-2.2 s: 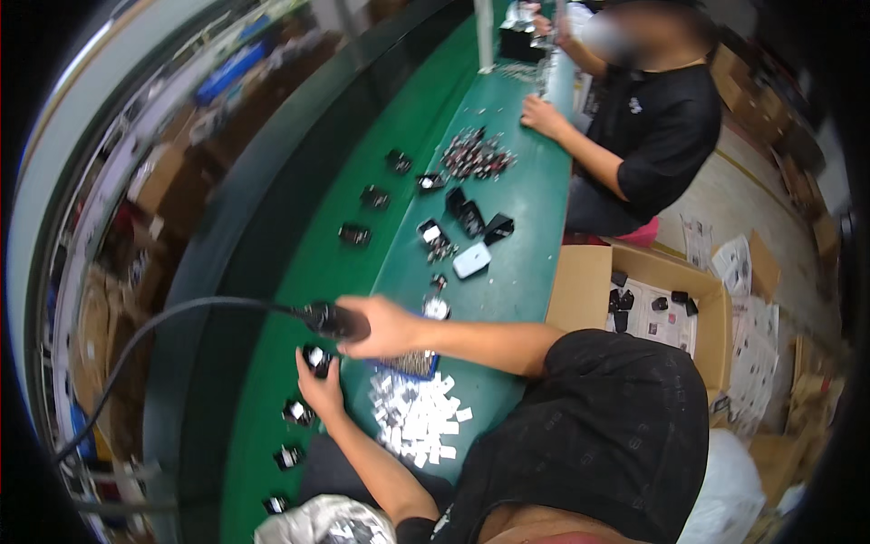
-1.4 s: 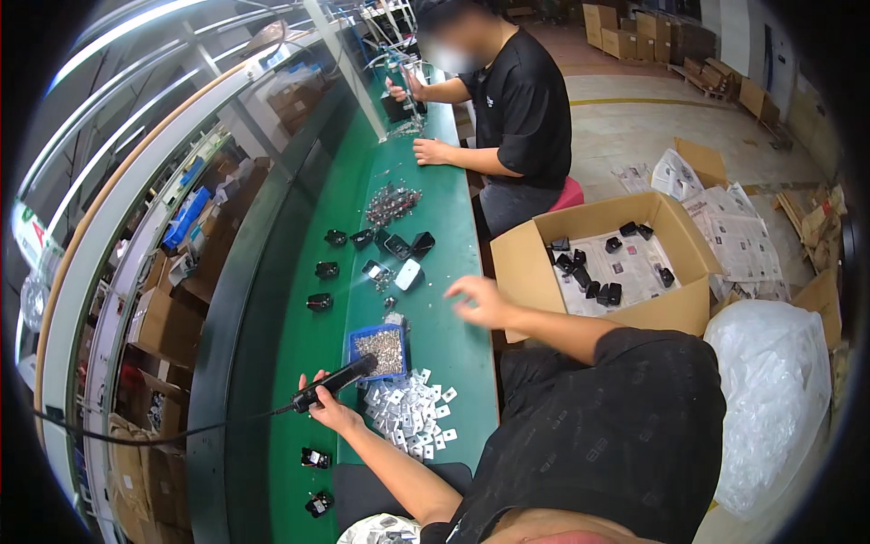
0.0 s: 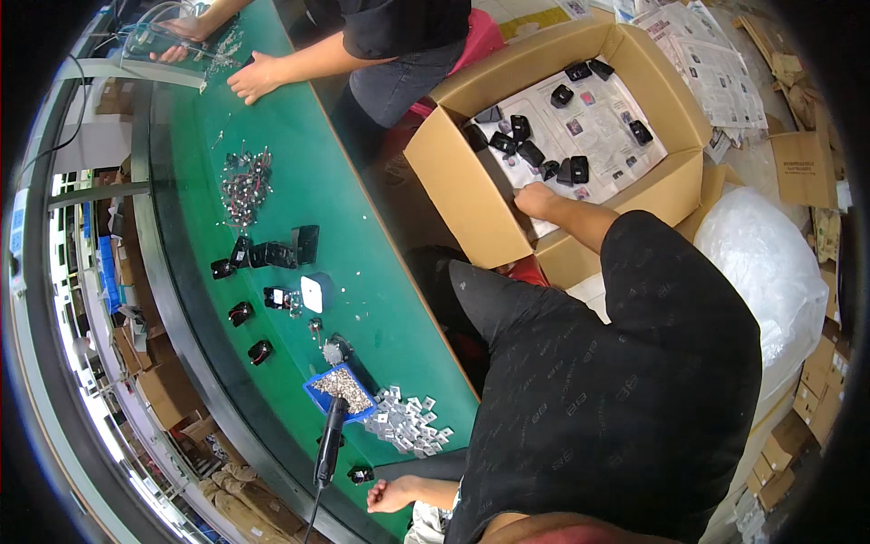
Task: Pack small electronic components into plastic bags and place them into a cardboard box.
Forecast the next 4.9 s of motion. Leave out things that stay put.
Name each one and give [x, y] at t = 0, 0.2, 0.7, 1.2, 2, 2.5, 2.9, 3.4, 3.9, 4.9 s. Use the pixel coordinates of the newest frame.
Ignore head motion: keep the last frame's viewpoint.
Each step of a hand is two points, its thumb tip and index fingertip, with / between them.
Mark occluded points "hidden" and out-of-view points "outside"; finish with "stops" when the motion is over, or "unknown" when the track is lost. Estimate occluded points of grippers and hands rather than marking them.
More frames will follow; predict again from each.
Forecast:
newspaper sheet: [574, 136] [572, 135] [569, 128] [514, 128] [601, 132] hidden hidden [654, 59] stops
bunch of clear plastic bags: hidden hidden hidden hidden hidden hidden hidden hidden [527, 218] [522, 243]
left hand: [365, 509]/[371, 495] [353, 474]/[369, 467] [444, 332]/[458, 334] [455, 323]/[462, 326] [347, 449]/[352, 449] [363, 475]/[370, 470] [408, 343]/[410, 352] [404, 299]/[408, 310] [403, 303]/[407, 315] [515, 239]/[509, 239]
right hand: [526, 207]/[525, 205] [528, 215]/[522, 204] [525, 210]/[521, 203] [576, 134]/[565, 126] outside unknown

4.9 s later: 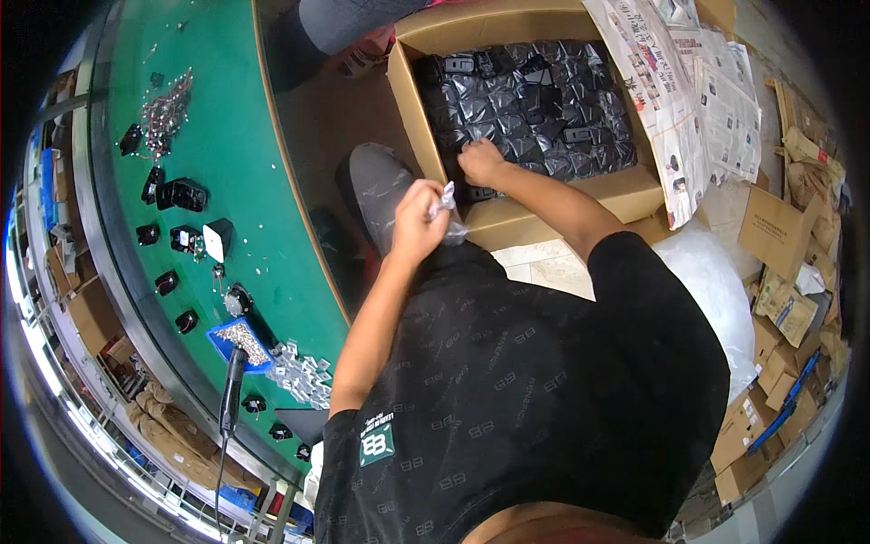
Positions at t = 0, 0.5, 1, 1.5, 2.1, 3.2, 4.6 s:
bunch of clear plastic bags: [447, 215] [469, 194] [463, 210] [444, 206] [465, 188] [462, 195] [369, 241]
left hand: [441, 208]/[434, 208] [472, 191]/[466, 182] [451, 211]/[444, 204] [444, 186]/[435, 186] [469, 176]/[472, 158] [463, 196]/[448, 200] [348, 226]/[350, 225]
right hand: [473, 176]/[468, 164] [482, 181]/[475, 175] [447, 135]/[432, 115] [468, 151]/[456, 130] [507, 186]/[489, 165] [448, 116]/[444, 89] [440, 91]/[439, 85]

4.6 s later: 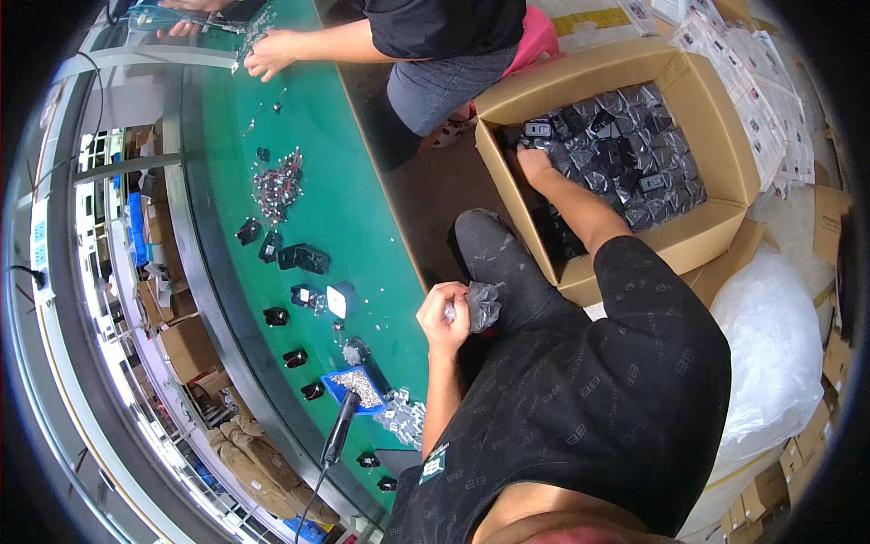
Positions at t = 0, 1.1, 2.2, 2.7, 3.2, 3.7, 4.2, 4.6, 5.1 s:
bunch of clear plastic bags: [477, 306] [481, 302] [488, 301] [487, 299] [417, 440] [379, 493] [396, 515] [419, 519] [442, 520]
bunch of clear plastic bags: hidden hidden [549, 146] [569, 165] [557, 168] [592, 203] [586, 199] [583, 187] [594, 202]
left hand: [458, 294]/[459, 293] [471, 293]/[471, 290] [475, 290]/[476, 285] [475, 290]/[477, 285] [338, 491]/[342, 468] [298, 487]/[289, 464] [325, 530]/[305, 507] outside outside
right hand: [520, 158]/[517, 153] [533, 153]/[534, 152] [542, 157]/[540, 157] [555, 143]/[557, 139] [543, 157]/[544, 154] [579, 191]/[575, 175] [574, 190]/[562, 176] [573, 162]/[570, 157] [570, 185]/[568, 166]

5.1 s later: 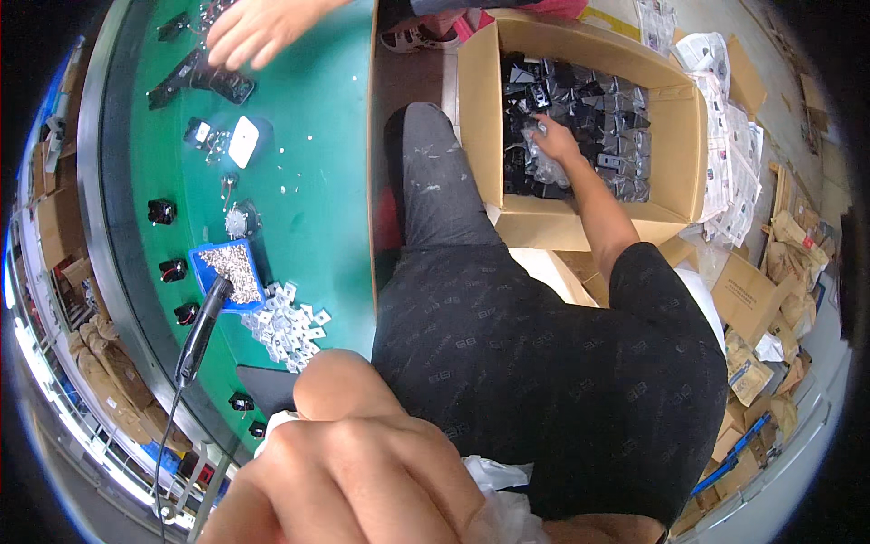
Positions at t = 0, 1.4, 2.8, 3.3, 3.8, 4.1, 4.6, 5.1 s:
bunch of clear plastic bags: [503, 500] [408, 251] [416, 250] [420, 252] stops
bunch of clear plastic bags: [545, 158] [547, 123] [546, 168] [547, 107] [556, 186] [547, 187] [565, 141] [554, 165]
right hand: [531, 132]/[534, 116] [553, 97]/[556, 95] [532, 154]/[525, 136] [552, 82]/[566, 91] [540, 174]/[537, 157] [524, 187]/[529, 159] [559, 116]/[556, 114] [545, 145]/[545, 140]

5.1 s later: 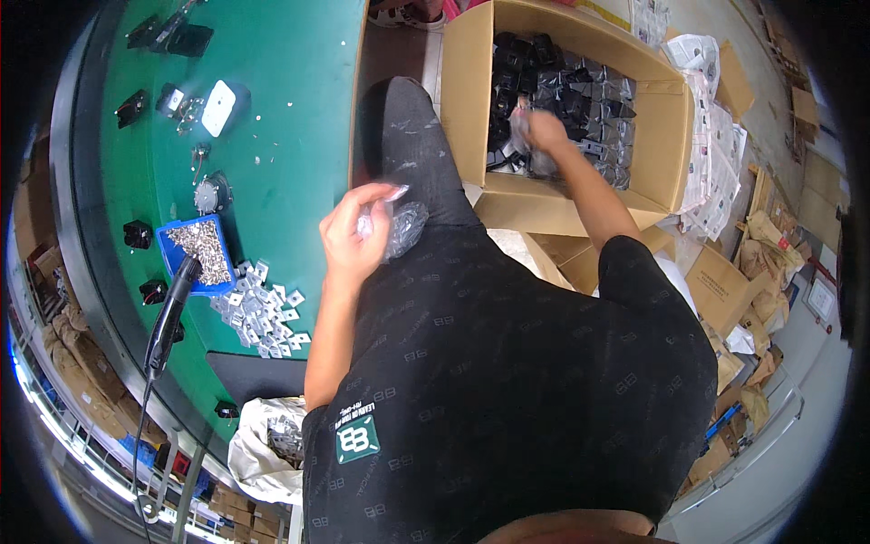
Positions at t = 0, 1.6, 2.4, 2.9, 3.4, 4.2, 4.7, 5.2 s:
bunch of clear plastic bags: [401, 228] [404, 225] [403, 225] [405, 225] [400, 226] [384, 231] stops
bunch of clear plastic bags: [533, 147] [533, 149] [538, 154] [566, 141] [533, 133] [547, 130] [529, 128] [523, 87]
left hand: [379, 202]/[384, 191] [383, 201]/[389, 190] [381, 203]/[387, 192] [383, 203]/[388, 191] [379, 204]/[384, 195] [362, 204]/[365, 197] stops
right hand: [524, 126]/[525, 122] [525, 120]/[526, 113] [537, 145]/[541, 128] [536, 155]/[531, 153] [524, 107]/[528, 103] [532, 123]/[530, 120] [523, 118]/[522, 116] [539, 62]/[552, 55]

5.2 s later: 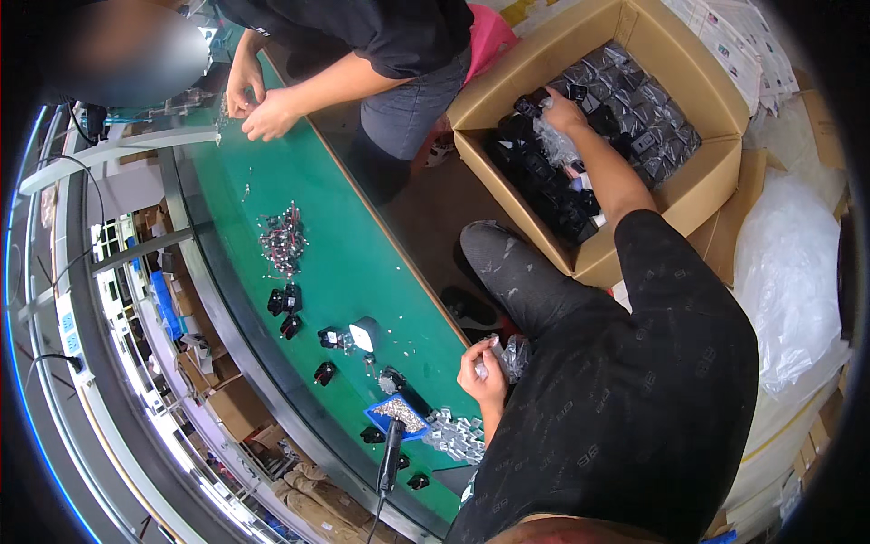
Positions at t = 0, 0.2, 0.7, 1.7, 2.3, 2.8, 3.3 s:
bunch of clear plastic bags: [557, 140] [582, 162] [584, 141] [558, 136] [519, 146] [592, 111] [594, 93]
right hand: [545, 110]/[548, 92] [558, 142]/[549, 134] [540, 133]/[538, 132] [532, 119]/[527, 111] [518, 128]/[513, 120] [561, 113]/[561, 112] [554, 107]/[557, 108]

